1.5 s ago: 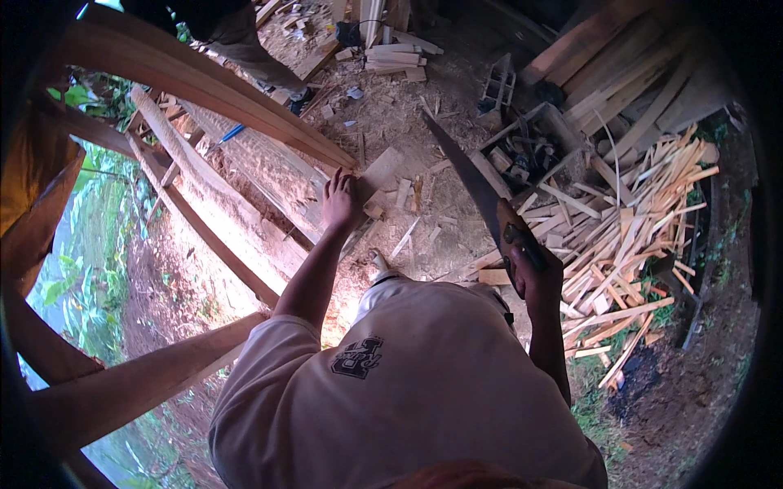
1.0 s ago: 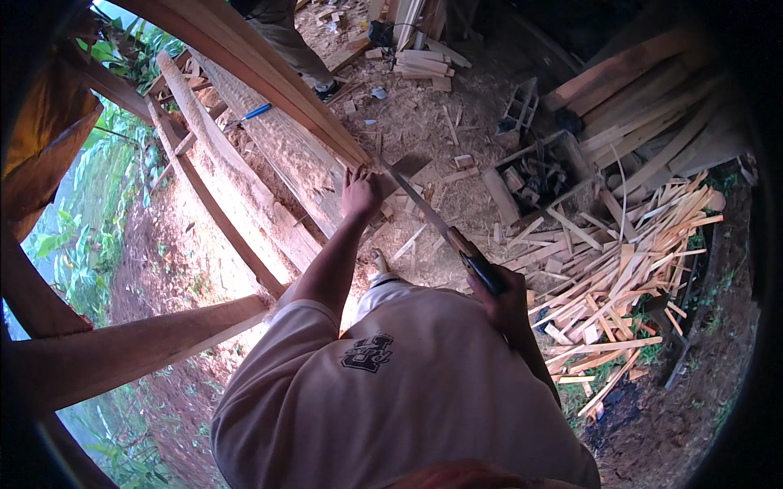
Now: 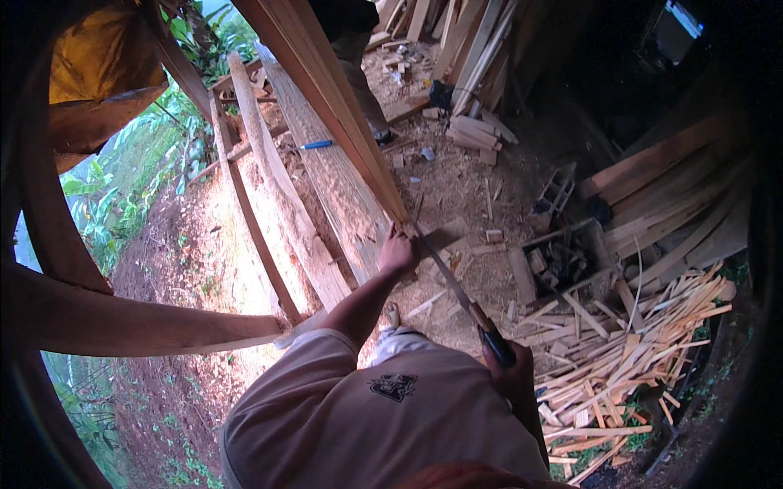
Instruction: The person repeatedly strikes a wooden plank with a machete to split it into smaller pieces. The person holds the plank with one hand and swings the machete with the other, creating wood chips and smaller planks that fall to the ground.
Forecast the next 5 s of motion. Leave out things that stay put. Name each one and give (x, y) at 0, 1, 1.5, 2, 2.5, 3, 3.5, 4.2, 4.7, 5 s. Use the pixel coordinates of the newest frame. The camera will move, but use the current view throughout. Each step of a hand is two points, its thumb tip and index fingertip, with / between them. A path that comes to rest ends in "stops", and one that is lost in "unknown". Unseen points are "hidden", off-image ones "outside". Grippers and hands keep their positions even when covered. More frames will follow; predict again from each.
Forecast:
hand saw with black handle: (462, 297) (464, 297) (465, 302) (455, 294) (462, 292) (460, 296) (449, 275) (466, 297) (468, 301) (474, 298)
right hand: (484, 351)/(493, 351) (491, 349)/(497, 352) (489, 355)/(495, 357) (473, 347)/(483, 345) (485, 347)/(493, 354) (485, 352)/(491, 356) (473, 326)/(478, 332) (486, 356)/(495, 365) (497, 358)/(505, 366) (510, 350)/(517, 357)

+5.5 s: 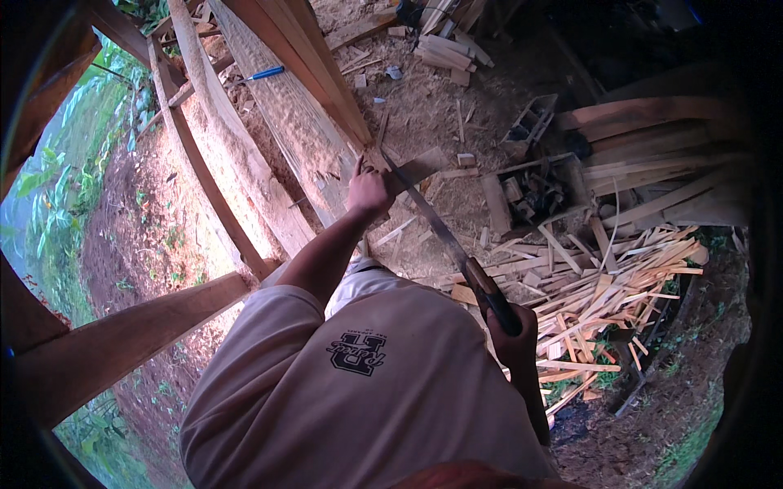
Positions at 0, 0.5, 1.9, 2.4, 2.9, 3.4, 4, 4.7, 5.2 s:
hand saw with black handle: (453, 244) (452, 251) (431, 218) (425, 210) (424, 204) (423, 201) (430, 216) (431, 218) (448, 245)
right hand: (485, 316)/(496, 310) (478, 313)/(487, 315) (455, 272)/(461, 278) (447, 264)/(455, 273) (449, 256)/(456, 265) (451, 252)/(458, 264) (458, 271)/(467, 278) (460, 278)/(468, 281) (481, 312)/(489, 317)

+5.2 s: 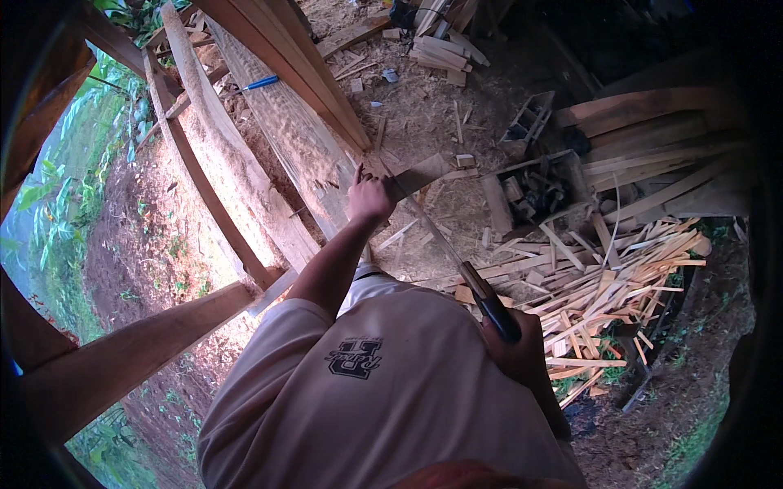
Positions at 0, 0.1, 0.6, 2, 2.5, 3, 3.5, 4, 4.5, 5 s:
hand saw with black handle: (450, 252) (446, 243) (427, 218) (426, 216) (453, 253) (435, 230) (414, 203) (440, 241) (419, 205) (431, 224)
right hand: (483, 318)/(491, 323) (478, 303)/(485, 310) (451, 274)/(459, 280) (441, 265)/(449, 270) (468, 309)/(474, 307) (451, 282)/(455, 285) (427, 253)/(434, 257) (458, 295)/(465, 299) (436, 248)/(444, 256) (454, 278)/(462, 282)

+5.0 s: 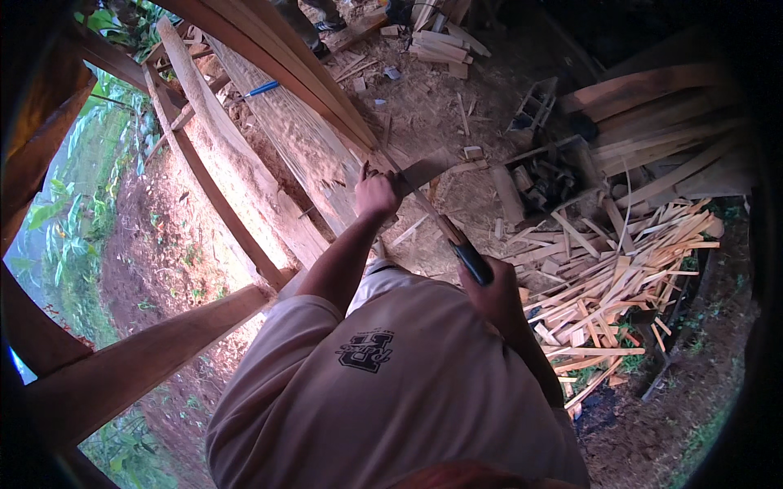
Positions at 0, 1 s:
hand saw with black handle: (436, 216) (421, 199)
right hand: (462, 268)/(471, 273) (441, 247)/(451, 253)

